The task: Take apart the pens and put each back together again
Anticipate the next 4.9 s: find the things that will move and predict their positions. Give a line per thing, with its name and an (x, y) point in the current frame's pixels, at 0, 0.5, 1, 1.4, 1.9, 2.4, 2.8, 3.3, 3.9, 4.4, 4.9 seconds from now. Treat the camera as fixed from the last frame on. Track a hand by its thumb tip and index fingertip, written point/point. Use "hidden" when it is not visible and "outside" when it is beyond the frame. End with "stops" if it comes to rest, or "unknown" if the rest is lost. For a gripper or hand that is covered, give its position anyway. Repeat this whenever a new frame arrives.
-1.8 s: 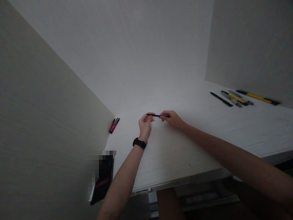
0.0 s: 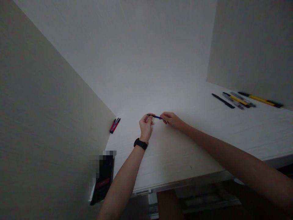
blue pen: (158, 117) (158, 118) (158, 118) (158, 117) (157, 120) (151, 117) (152, 117) (168, 107) (244, 95) (253, 98) (253, 98)
left hand: (153, 115)/(153, 115) (152, 115)/(153, 115) (152, 115)/(153, 115) (152, 114)/(153, 115) (150, 114)/(151, 115) (145, 113)/(146, 115) (144, 113)/(146, 114) (157, 118)/(154, 125) (158, 118)/(156, 124) (145, 118)/(145, 122) (117, 122)/(118, 121)
right hand: (160, 116)/(162, 120) (159, 118)/(161, 120) (159, 120)/(162, 120) (159, 119)/(160, 120) (158, 118)/(157, 122) (160, 118)/(156, 117) (160, 118)/(155, 118) (171, 110)/(171, 111) (253, 97)/(254, 99) (175, 113)/(181, 116) (177, 112)/(180, 116)

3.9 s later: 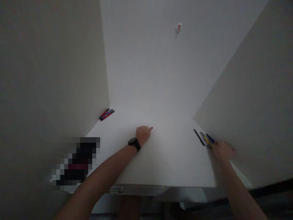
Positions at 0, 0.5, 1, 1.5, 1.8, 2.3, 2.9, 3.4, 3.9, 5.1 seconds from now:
blue pen: (212, 140) (218, 145) stops
clear pen barrel: hidden hidden hidden hidden (118, 115) (155, 126) (157, 129) stops
clear pen tip section: hidden hidden hidden hidden (123, 111) (161, 126) (155, 123) (152, 126) stops
left hand: (153, 127)/(147, 131) (140, 122)/(137, 125) (113, 113)/(112, 112) (110, 114)/(108, 113) (121, 117)/(120, 114) (156, 128)/(157, 127) (157, 127)/(157, 126) (153, 121)/(154, 121) (152, 123)/(150, 122) (154, 122)/(152, 122)
right hand: (217, 143)/(217, 145) (166, 130)/(168, 134) (168, 130)/(168, 134) (168, 130)/(167, 133) (168, 130)/(167, 133) (166, 130)/(166, 132) (154, 131)/(152, 129) (154, 131)/(153, 134) (154, 130)/(154, 133) (156, 129)/(155, 132)

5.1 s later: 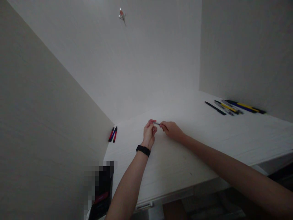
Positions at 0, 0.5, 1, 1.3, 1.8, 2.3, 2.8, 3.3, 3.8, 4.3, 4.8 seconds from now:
clear pen tip section: (155, 123) (154, 122) (154, 122) (154, 123) (155, 121) (149, 123) (148, 125) hidden hidden hidden hidden
left hand: (154, 120)/(153, 121) (153, 120)/(152, 120) (152, 119)/(151, 120) (152, 119)/(151, 123) (154, 119)/(154, 119) (146, 119)/(147, 125) (144, 121)/(147, 124) (148, 130)/(147, 129) (152, 124)/(153, 123) (143, 127)/(146, 126) (152, 129)/(153, 128)

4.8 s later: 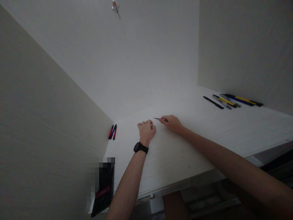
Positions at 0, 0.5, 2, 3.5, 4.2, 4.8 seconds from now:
thin ink refill: (158, 119) (154, 121) (154, 128) stops
small black pen plunger: hidden hidden hidden (161, 117) (161, 124) (155, 128)
left hand: (151, 125)/(152, 124) (155, 122)/(158, 122) (145, 119)/(147, 124) (158, 124)/(156, 121) (148, 119)/(150, 121) (145, 119)/(147, 121)
right hand: (159, 118)/(161, 122) (155, 121)/(166, 126) unknown

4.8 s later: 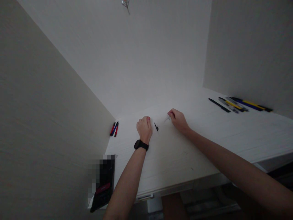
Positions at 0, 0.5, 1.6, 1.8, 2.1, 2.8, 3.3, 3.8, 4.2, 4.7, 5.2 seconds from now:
tiny gray pen part: hidden hidden (179, 117) (179, 117) (179, 117) (166, 121) (167, 123) (167, 123) (167, 123) (167, 123) hidden
left hand: (148, 118)/(150, 120) (147, 118)/(148, 120) (140, 128)/(139, 133) (134, 133)/(135, 137) (135, 129)/(135, 133) (134, 126)/(135, 130) (134, 127)/(134, 130) (135, 125)/(135, 128) (141, 122)/(140, 127) (156, 125)/(155, 126) (161, 128)/(159, 127)
right hand: (168, 112)/(169, 116) (169, 122)/(167, 122) unknown

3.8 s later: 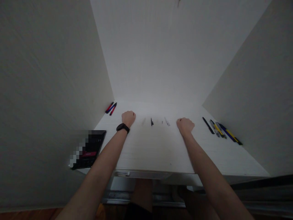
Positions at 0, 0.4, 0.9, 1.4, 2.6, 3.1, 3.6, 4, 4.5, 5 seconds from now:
small black pen plunger: (153, 123) (153, 123) (153, 123) hidden (152, 114) (152, 117) (153, 117) (153, 117) (151, 113) (149, 112)
tiny gray pen part: (162, 122) (162, 122) (162, 122) hidden (157, 116) (156, 117) (155, 118) (155, 118) hidden hidden
left hand: (134, 113)/(132, 116) (140, 112)/(137, 116) (154, 120)/(152, 121) (156, 125)/(154, 123) (152, 115)/(151, 116) (152, 115)/(152, 117) (153, 116)/(152, 117) (154, 117)/(154, 117) (152, 114)/(153, 112) (149, 112)/(152, 112)
right hand: (181, 119)/(182, 122) (181, 119)/(182, 121) (182, 117)/(182, 120) (158, 121)/(157, 120) (159, 118)/(157, 117) (158, 118)/(156, 118) (156, 119)/(156, 119) (157, 118)/(160, 117) (168, 116)/(165, 113) (166, 119)/(166, 119)

